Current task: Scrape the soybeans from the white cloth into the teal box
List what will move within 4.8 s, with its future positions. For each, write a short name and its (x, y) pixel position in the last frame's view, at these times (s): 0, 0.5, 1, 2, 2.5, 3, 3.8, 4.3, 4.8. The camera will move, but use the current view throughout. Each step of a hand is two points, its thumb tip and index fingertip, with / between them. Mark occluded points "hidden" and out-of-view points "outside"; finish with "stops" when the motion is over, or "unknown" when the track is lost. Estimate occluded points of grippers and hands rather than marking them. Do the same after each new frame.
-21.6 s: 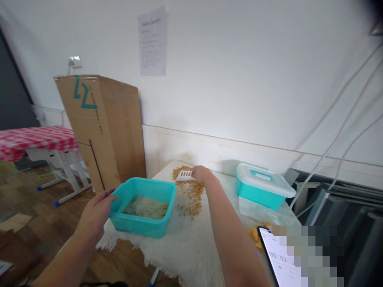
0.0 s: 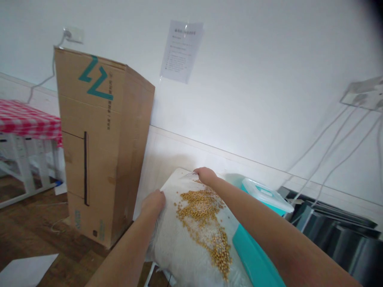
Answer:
white slotted scraper: (196, 175) (194, 175) (192, 176) (203, 181) (211, 173) (207, 175) (201, 179) (211, 177) (208, 179)
white cloth: (190, 243) (184, 230) (189, 236) (195, 215) (204, 201) (199, 202) (201, 209) (200, 210) (200, 215)
pile of soybeans: (203, 219) (203, 219) (203, 219) (202, 206) (203, 197) (200, 197) stops
left hand: (161, 193)/(160, 197) (161, 192)/(160, 198) (161, 192)/(160, 197) (168, 181)/(167, 183) (187, 169)/(190, 169) (177, 171)/(180, 168) (181, 172)/(182, 169) (190, 175)/(192, 175) (189, 175)/(191, 174)
right hand: (200, 175)/(193, 174) (190, 171)/(184, 169) (193, 177)/(190, 175) (209, 184)/(202, 185) (215, 173)/(212, 173) (196, 169)/(190, 169) (207, 181)/(202, 181) (219, 178)/(213, 180) (216, 179)/(210, 178)

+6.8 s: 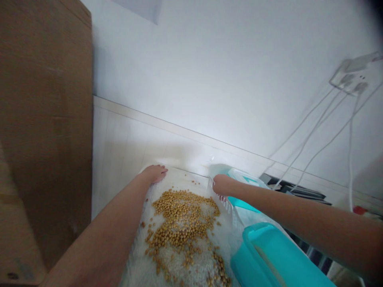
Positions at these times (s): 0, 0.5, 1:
white slotted scraper: (220, 197) (211, 198) (213, 184)
right hand: (217, 188)/(217, 192) (207, 187)/(208, 193) (212, 175)/(210, 174)

